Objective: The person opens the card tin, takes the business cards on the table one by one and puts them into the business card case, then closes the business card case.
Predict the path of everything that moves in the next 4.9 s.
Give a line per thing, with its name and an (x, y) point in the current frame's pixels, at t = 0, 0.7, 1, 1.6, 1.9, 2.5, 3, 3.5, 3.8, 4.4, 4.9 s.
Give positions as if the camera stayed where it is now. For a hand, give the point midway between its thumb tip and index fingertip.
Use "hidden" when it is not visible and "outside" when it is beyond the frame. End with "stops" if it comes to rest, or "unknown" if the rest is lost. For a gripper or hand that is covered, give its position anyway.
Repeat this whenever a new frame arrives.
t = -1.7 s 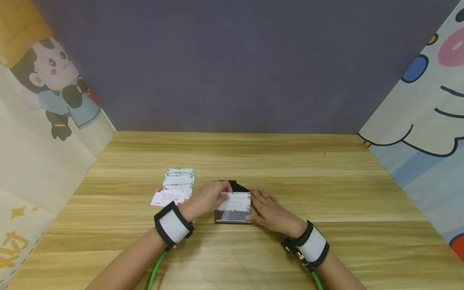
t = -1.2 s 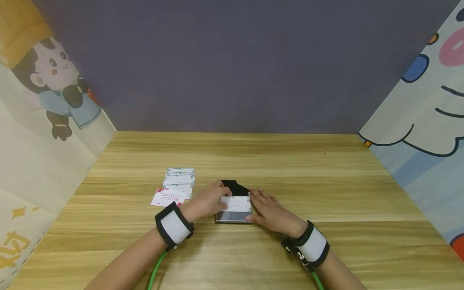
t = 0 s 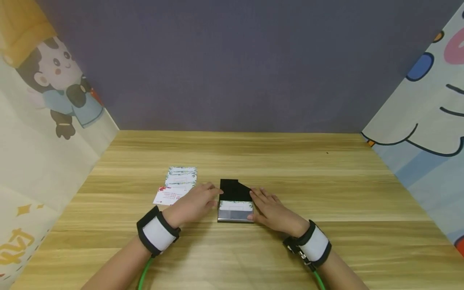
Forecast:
red-flowered business card: (168, 196) (171, 196) (172, 196) (171, 197) (172, 196) (174, 194) (183, 191) (203, 189) (218, 190) (234, 194) (237, 200)
left hand: (221, 199) (193, 194) (177, 194) (167, 194) (166, 194) (167, 190) (177, 187) (200, 185) (214, 184) (232, 188) (236, 194)

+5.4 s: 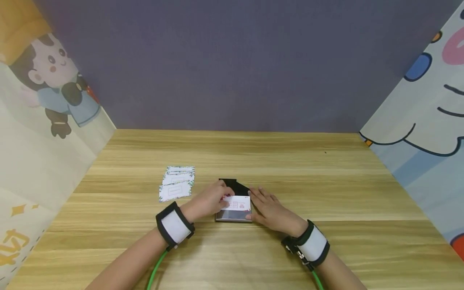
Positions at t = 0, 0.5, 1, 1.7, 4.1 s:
left hand: (233, 201) (233, 206) (222, 197) (190, 188) (172, 185)

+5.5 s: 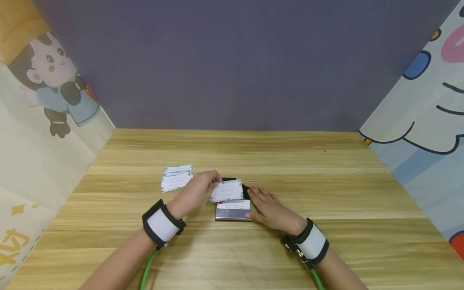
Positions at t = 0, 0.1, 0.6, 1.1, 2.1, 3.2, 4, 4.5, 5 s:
green-bordered business card: (227, 191) (230, 192) (234, 196) (234, 199) (235, 204) stops
left hand: (221, 185) (224, 185) (230, 189) (231, 194) (232, 204) (180, 180) (172, 182) (172, 181) (176, 177)

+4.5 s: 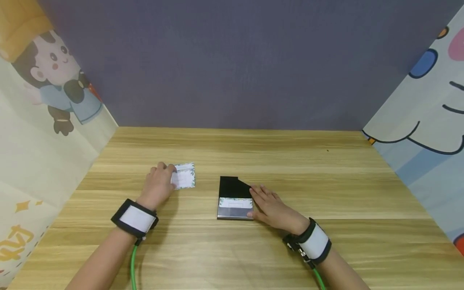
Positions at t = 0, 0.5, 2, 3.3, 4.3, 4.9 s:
green-bordered business card: (181, 180) (186, 181) (235, 193) (236, 202) stops
left hand: (175, 179) (178, 176) (232, 186) (234, 201) (202, 178) unknown

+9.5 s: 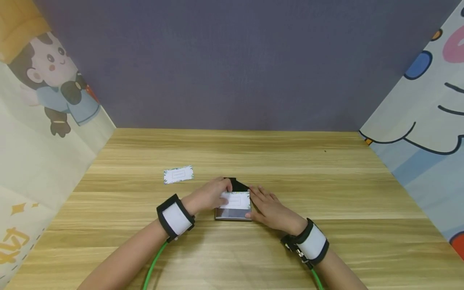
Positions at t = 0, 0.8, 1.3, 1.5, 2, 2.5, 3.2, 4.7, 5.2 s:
green-bordered business card: (178, 174) (178, 174) (178, 174) (178, 174) (183, 173) (181, 174) (182, 177) (221, 188) (232, 195)
left hand: (231, 199) (231, 205) (216, 189) (207, 183) (186, 176) (172, 174) (175, 180) (218, 183) (232, 190)

